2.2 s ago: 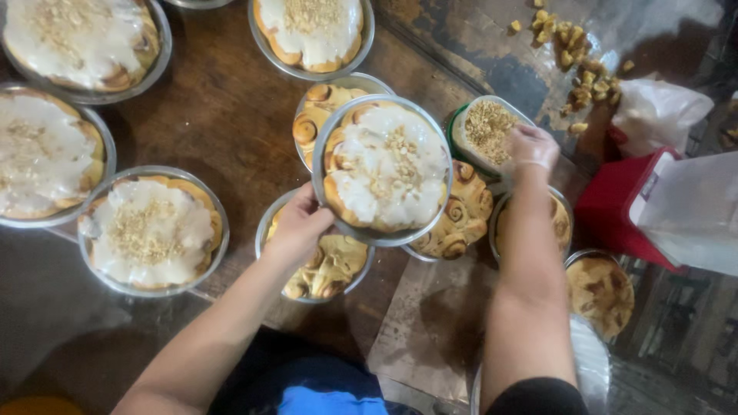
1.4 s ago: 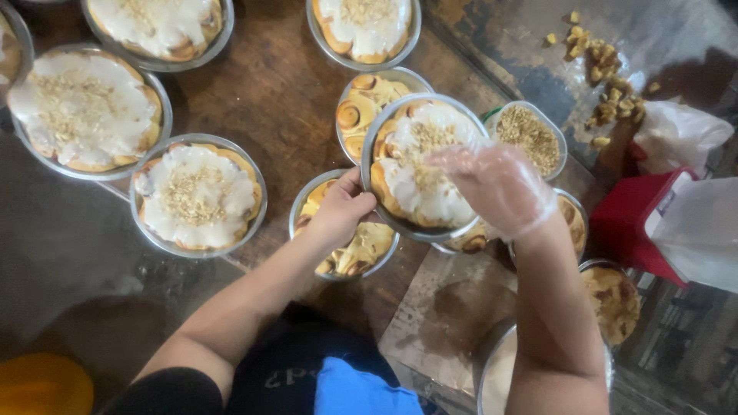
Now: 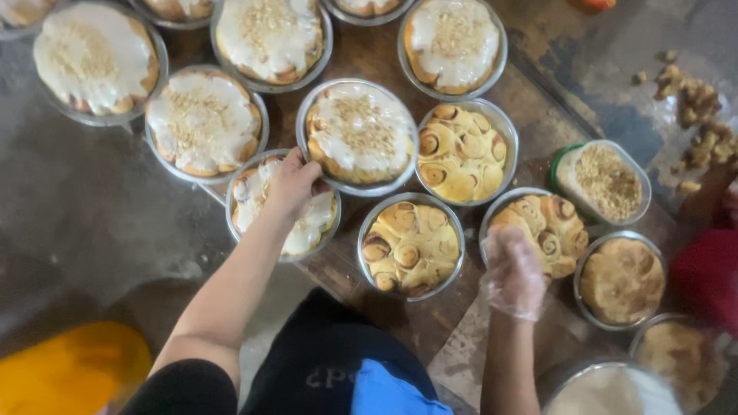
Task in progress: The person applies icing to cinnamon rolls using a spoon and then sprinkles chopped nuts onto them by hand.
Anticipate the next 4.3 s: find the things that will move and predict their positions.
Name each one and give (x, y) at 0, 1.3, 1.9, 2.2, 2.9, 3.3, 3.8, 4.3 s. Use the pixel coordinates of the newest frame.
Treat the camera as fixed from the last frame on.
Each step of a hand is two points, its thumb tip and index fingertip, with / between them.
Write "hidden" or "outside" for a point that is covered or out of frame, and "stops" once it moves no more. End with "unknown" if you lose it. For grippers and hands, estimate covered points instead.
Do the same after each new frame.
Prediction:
round metal pan of iced cinnamon rolls with nuts: (357, 136) (393, 137) hidden hidden hidden hidden hidden hidden
round metal pan of cinnamon rolls: (466, 151) (485, 171) (495, 368) (476, 357) (481, 356) (481, 356) (466, 337) (480, 328)
metal spoon: hidden outside outside outside outside outside (554, 385) (533, 364)
left hand: (323, 168)/(327, 152) (425, 168)/(433, 161) (442, 354)/(443, 342) (432, 351)/(434, 331) outside/(539, 414) outside (435, 375)/(438, 361) (432, 343)/(438, 331)
right hand: (515, 245)/(514, 234) outside (455, 414)/(470, 381) outside outside outside outside/(579, 403) (552, 389)/(548, 379)

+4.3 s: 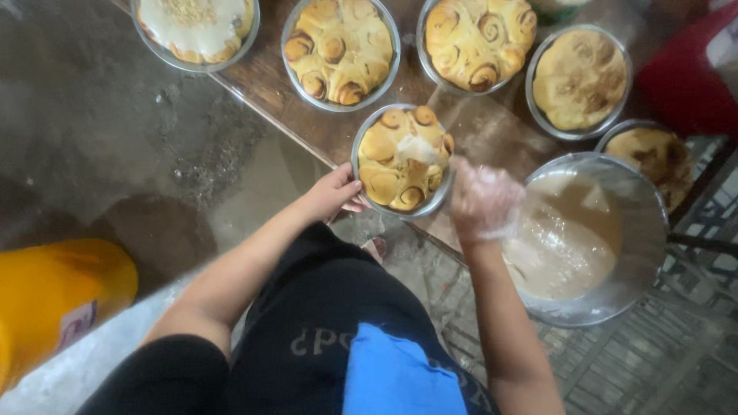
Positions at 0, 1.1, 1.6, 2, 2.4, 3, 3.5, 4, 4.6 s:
round metal pan of cinnamon rolls: (404, 159) (407, 187) (401, 183) (418, 182) (424, 177) (432, 182) (411, 177) (407, 168) (402, 152)
metal spoon: (438, 159) (423, 198) (429, 216) (489, 258) (495, 237) (460, 222) (443, 186) (420, 214) (487, 247)
left hand: (360, 183)/(367, 175) (376, 148)/(374, 151) (379, 138)/(376, 137) (376, 145)/(375, 134) (386, 208)/(387, 197) (393, 211)/(396, 197) (382, 190)/(384, 179) (371, 159)/(376, 149) (364, 188)/(368, 180)
right hand: (452, 171)/(448, 162) (432, 211)/(430, 197) (443, 239)/(440, 216) (498, 281)/(496, 263) (498, 257)/(497, 249) (471, 264)/(472, 231) (455, 215)/(449, 196) (440, 235)/(438, 221) (489, 266)/(489, 253)

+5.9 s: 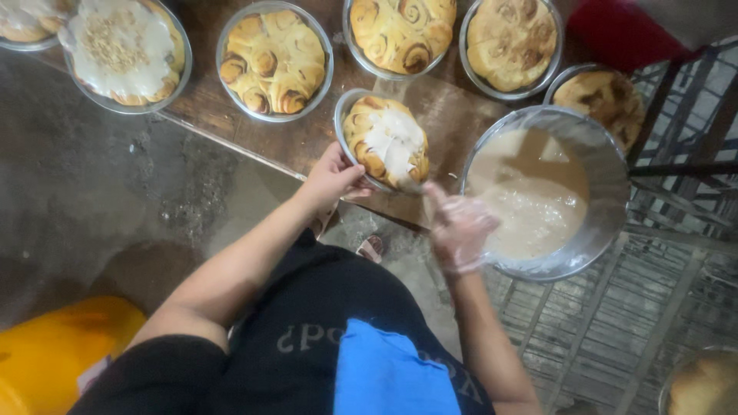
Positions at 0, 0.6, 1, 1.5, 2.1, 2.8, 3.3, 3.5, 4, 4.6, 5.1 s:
metal spoon: (415, 187) (480, 231) (452, 181) (411, 149) (422, 188) (446, 167) (415, 143) (409, 159) (423, 172) (416, 175) (488, 210)
left hand: (362, 167)/(360, 150) (321, 154)/(321, 143) (365, 173)/(366, 157) (370, 165)/(369, 152) (360, 161)/(361, 148) (368, 177)/(366, 165) (378, 165)/(375, 146) (374, 163)/(371, 149) (359, 153)/(365, 140) (344, 139)/(349, 132) (341, 168)/(344, 158)
right hand: (438, 201)/(428, 184) (498, 246)/(496, 233) (472, 208)/(467, 192) (427, 162)/(415, 148) (453, 211)/(448, 203) (469, 191)/(464, 175) (428, 161)/(418, 144) (424, 178)/(414, 158) (433, 188)/(426, 175) (430, 193)/(424, 174) (499, 228)/(496, 214)

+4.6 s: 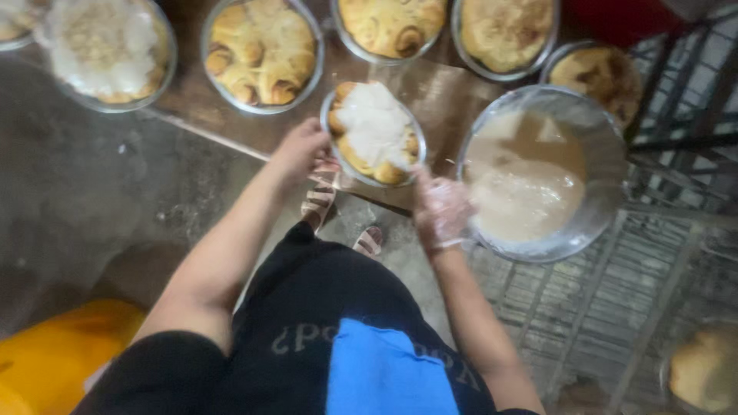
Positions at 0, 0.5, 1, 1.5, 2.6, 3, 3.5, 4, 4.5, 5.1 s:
round metal pan of cinnamon rolls: (372, 133) (384, 136) (380, 128) (376, 133) (366, 138) (355, 123) (371, 124) (374, 119) (366, 119) (376, 134)
metal spoon: (407, 166) (483, 195) (402, 149) (416, 147) (390, 174) (477, 179) (388, 140) (386, 139) (396, 163) (395, 172)
left hand: (332, 134)/(336, 126) (332, 163)/(334, 153) (371, 170)/(372, 154) (362, 166)/(363, 151) (326, 136)/(330, 136) (305, 152)/(303, 140) (362, 163)/(361, 150) (365, 160)/(365, 140) (350, 148)/(351, 135) (346, 147)/(348, 141)
right hand: (423, 183)/(416, 164) (495, 212)/(491, 197) (424, 185)/(415, 162) (426, 158)/(420, 156) (420, 201)/(410, 186) (490, 196)/(489, 184) (415, 166)/(401, 141) (408, 145)/(392, 137) (418, 169)/(406, 156) (426, 171)/(408, 160)

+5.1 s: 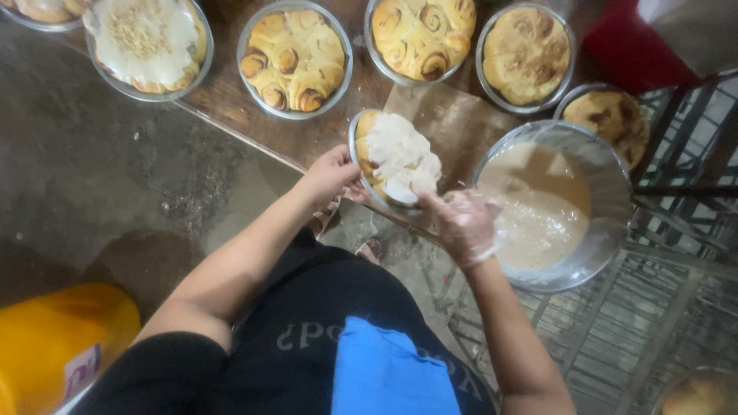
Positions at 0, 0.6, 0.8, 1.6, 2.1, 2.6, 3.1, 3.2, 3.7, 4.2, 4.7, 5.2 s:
round metal pan of cinnamon rolls: (394, 158) (383, 158) (386, 161) (405, 146) (404, 154) (400, 156) (387, 170) (386, 148) outside outside outside outside
metal spoon: (411, 196) (486, 206) (494, 209) (413, 162) (426, 185) (450, 208) (535, 279) (551, 270) stops
left hand: (366, 165)/(367, 160) (333, 181)/(333, 167) (347, 189)/(346, 182) (382, 171)/(386, 160) (388, 180)/(388, 169) (365, 185)/(367, 173) (348, 186)/(352, 173) (342, 176)/(346, 157) (326, 57)/(329, 41) (332, 29)/(334, 14) (352, 11)/outside (351, 13)/outside
right hand: (439, 199)/(424, 186) (495, 219)/(499, 217) (496, 225)/(495, 216) (436, 176)/(424, 161) (429, 212)/(429, 188) (470, 230)/(464, 223) (561, 265)/(561, 256) (556, 208)/(556, 208) outside outside outside outside

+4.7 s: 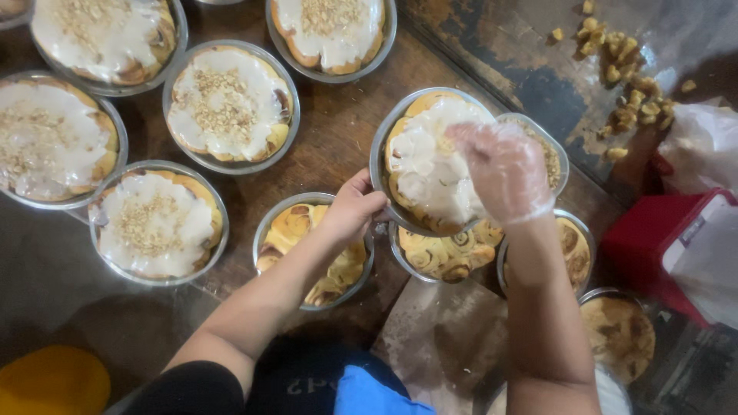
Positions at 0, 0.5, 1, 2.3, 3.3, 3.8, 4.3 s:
round metal pan of cinnamon rolls: (436, 161) (437, 159) (424, 157) (407, 151) (444, 108) stops
round metal pan of cinnamon rolls: (447, 244) (447, 244) (447, 244) (447, 244) (447, 244) (445, 284) (436, 314)
green plastic tub of chopped nuts: (542, 152) (542, 152) (542, 152) (542, 152) (542, 152) (542, 152) (501, 183)
left hand: (387, 198)/(392, 180) (386, 199)/(390, 180) (375, 197)/(377, 178) (370, 186)/(374, 172) (411, 160)/(401, 124) (412, 250)/(418, 226) (468, 167)/(453, 153)
right hand: (460, 137)/(454, 130) (509, 139)/(498, 133) (526, 161)/(523, 155) (451, 158)/(431, 147) (467, 281)/(477, 269) (439, 332)/(444, 310) outside

